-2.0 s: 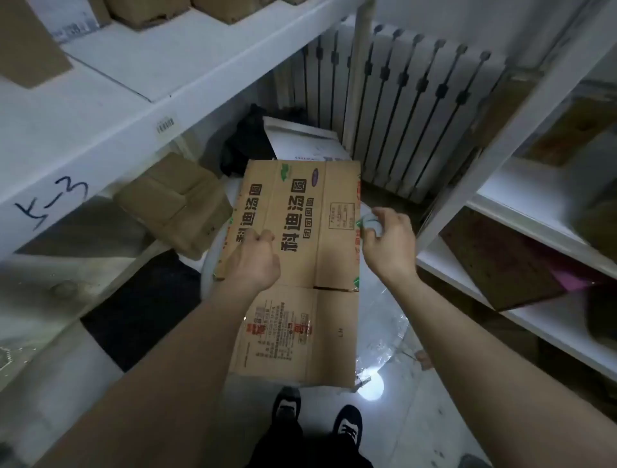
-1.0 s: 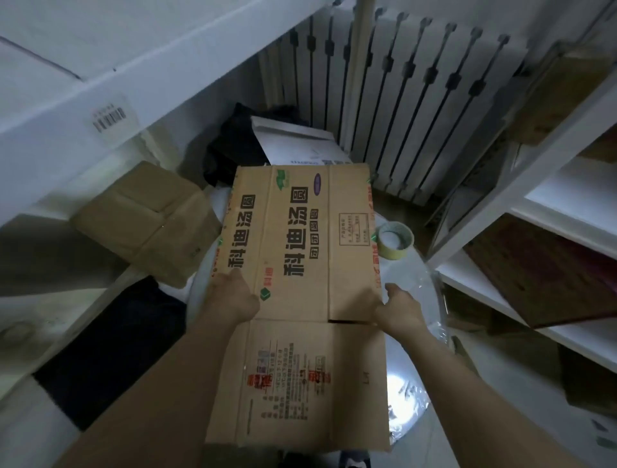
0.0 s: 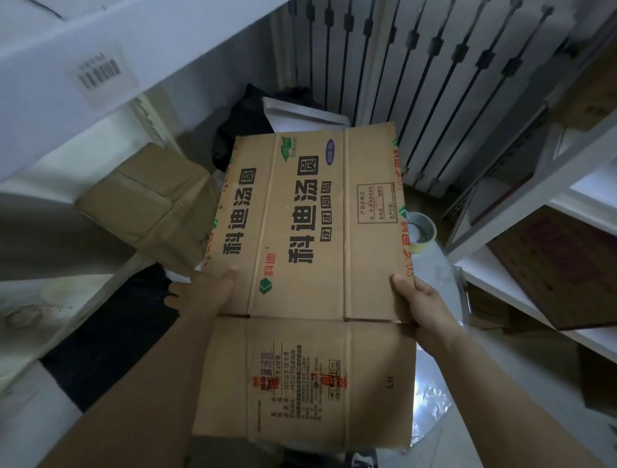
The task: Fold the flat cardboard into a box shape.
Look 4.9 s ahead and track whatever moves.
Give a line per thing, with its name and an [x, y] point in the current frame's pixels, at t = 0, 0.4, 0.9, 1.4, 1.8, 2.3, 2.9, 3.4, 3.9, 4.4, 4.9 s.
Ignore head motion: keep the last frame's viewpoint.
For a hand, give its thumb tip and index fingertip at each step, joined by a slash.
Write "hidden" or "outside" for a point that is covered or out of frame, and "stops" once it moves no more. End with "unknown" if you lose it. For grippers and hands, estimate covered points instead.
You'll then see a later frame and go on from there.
brown printed cardboard box: [308, 290] [308, 281] [310, 267] [340, 308] [390, 368] [372, 327] [355, 349] [348, 315] [313, 298] [303, 306] [309, 295]
left hand: [233, 266]/[187, 271] [214, 272]/[178, 272] [229, 243]/[215, 228] [286, 233]/[404, 89] [394, 255]/[434, 198] [378, 324]/[375, 315] [457, 412]/[425, 352] [248, 269]/[213, 208] [186, 297]/[167, 257] [244, 261]/[227, 268] [307, 309]/[268, 275]
right hand: [393, 276]/[385, 274] [404, 269]/[393, 268] [414, 210]/[403, 212] [448, 219]/[436, 228] [502, 302]/[554, 326] [499, 374]/[480, 351] [598, 391]/[540, 311] [569, 291]/[609, 236] [467, 315]/[475, 250] [443, 305]/[417, 302] [469, 176]/[489, 94]

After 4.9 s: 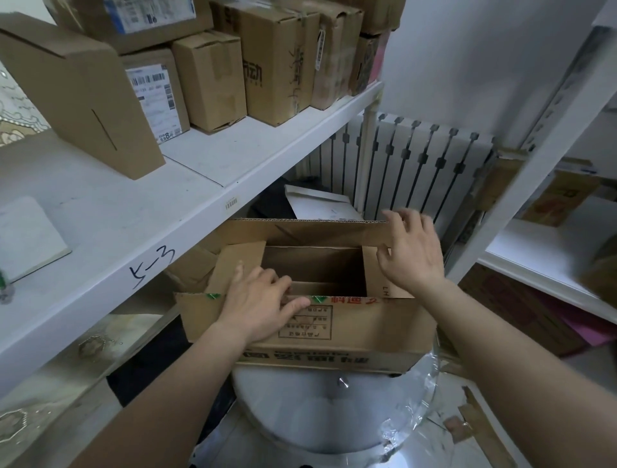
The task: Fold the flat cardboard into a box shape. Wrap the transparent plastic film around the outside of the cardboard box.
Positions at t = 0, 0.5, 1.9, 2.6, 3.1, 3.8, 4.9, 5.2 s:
brown printed cardboard box: [310, 297] [311, 301] [296, 337] [290, 331] [298, 323] [293, 325] [298, 325] [298, 326]
left hand: [309, 298]/[290, 291] [311, 295]/[308, 239] [289, 332]/[263, 296] [247, 312]/[216, 297] [259, 313]/[229, 293] [311, 340]/[316, 314] [388, 351]/[375, 305] [391, 348]/[373, 308]
right hand: [381, 243]/[387, 209] [376, 267]/[370, 246] [376, 336]/[387, 309] [364, 306]/[378, 292] [374, 312]/[389, 290] [380, 321]/[371, 298] [445, 372]/[450, 374] [438, 365]/[438, 361]

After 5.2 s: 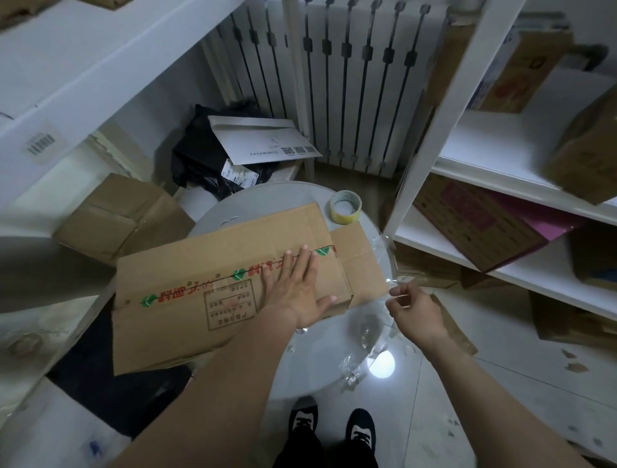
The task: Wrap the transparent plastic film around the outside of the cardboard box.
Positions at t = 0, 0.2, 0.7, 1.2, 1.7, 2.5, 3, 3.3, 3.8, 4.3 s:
strip of transparent plastic film: [390, 294] [385, 290] [386, 305] [385, 315] [383, 316] [387, 306] [404, 273] [399, 256] [367, 278] [317, 225]
left hand: [336, 292]/[313, 249] [333, 292]/[313, 249] [342, 292]/[332, 257] [363, 331]/[373, 324] [351, 333]/[367, 312] [366, 253]/[352, 260] [423, 254]/[403, 221] [411, 266]/[413, 264] [376, 191]/[386, 199] [299, 170]/[312, 162]
right hand: [390, 299]/[391, 293] [380, 293]/[379, 288] [388, 325]/[383, 321] [384, 346]/[392, 333] [381, 340]/[383, 325] [372, 264]/[357, 243] [416, 170]/[412, 136] [421, 144]/[431, 101] [429, 213]/[412, 223] [385, 298]/[386, 303]

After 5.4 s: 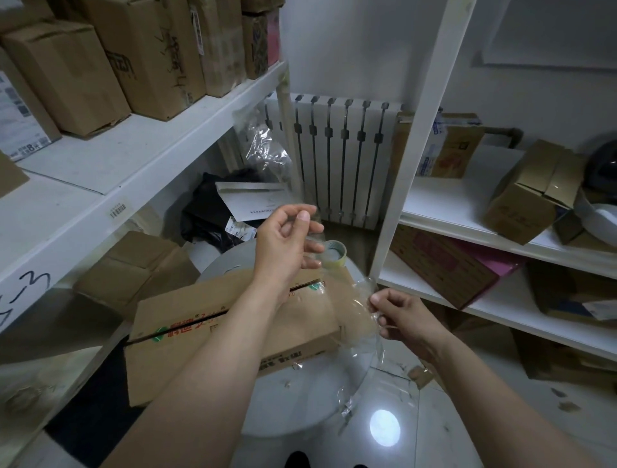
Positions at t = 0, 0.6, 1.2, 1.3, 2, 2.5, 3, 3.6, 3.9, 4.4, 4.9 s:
strip of transparent plastic film: [318, 246] [326, 235] [330, 258] [332, 259] [329, 258] [373, 238] [382, 227] [365, 215] [362, 211] [366, 205] [377, 209]
left hand: [306, 213]/[315, 211] [290, 194]/[300, 190] [329, 224]/[336, 218] [331, 221]/[339, 216] [342, 220]/[349, 214] [378, 197]/[382, 191] [388, 184]/[392, 179] [361, 169]/[363, 164] [355, 165]/[356, 160] [359, 163]/[360, 157] [371, 168]/[372, 163]
right hand: [369, 296]/[367, 309] [435, 323]/[430, 328] [399, 297]/[395, 290] [400, 295]/[395, 288] [388, 281]/[385, 277] [419, 237]/[417, 239] [429, 227]/[427, 222] [420, 201]/[419, 195] [423, 198]/[423, 191] [417, 194]/[421, 191] [426, 203]/[427, 198]

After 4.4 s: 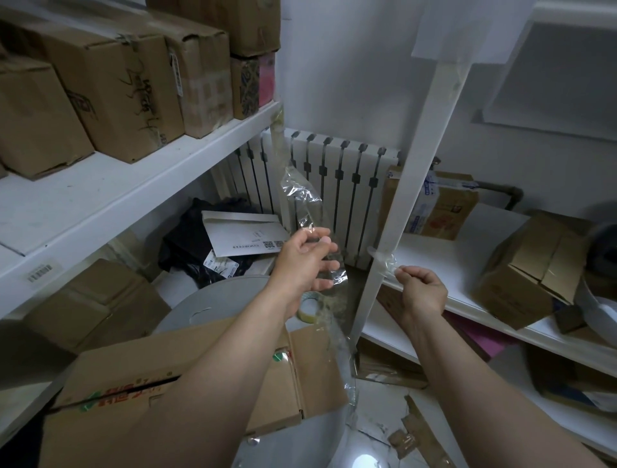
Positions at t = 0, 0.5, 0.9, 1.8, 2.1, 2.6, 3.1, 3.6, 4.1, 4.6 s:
strip of transparent plastic film: [335, 280] [350, 284] [358, 277] [357, 281] [360, 284] [361, 295] [287, 268] [193, 308] [172, 353] [174, 350]
left hand: [327, 238]/[330, 230] [342, 242]/[344, 235] [354, 237]/[356, 231] [354, 240]/[356, 234] [356, 243]/[358, 238] [354, 259]/[358, 249] [273, 245]/[274, 228] [152, 302]/[137, 281] [135, 349]/[125, 328] [126, 342]/[124, 332]
right hand: [397, 269]/[401, 265] [407, 278]/[409, 272] [414, 275]/[413, 269] [404, 297]/[411, 293] [400, 306]/[401, 310] [403, 340]/[402, 334] [317, 363]/[316, 355] [316, 380]/[316, 369] [307, 360]/[304, 359] [299, 354]/[299, 356]

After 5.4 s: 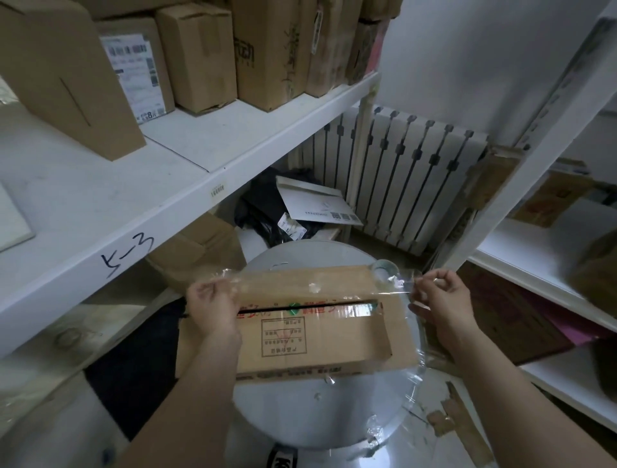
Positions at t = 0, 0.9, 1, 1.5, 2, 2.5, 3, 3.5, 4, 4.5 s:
strip of transparent plastic film: [310, 287] [288, 303] [286, 303] [283, 299] [282, 308] stops
left hand: [224, 282]/[214, 276] [193, 297]/[196, 303] [192, 298]/[197, 303] [198, 300]/[198, 305] [199, 307]/[202, 313] [197, 309]/[198, 314] [199, 308]/[201, 310] [199, 311]/[199, 311] [201, 313]/[195, 316] [198, 313]/[194, 319]
right hand: [420, 280]/[424, 278] [375, 291]/[379, 286] [373, 289]/[375, 288] [364, 290]/[365, 286] [369, 295]/[369, 292] [366, 296]/[367, 294] [365, 299]/[366, 296] stops

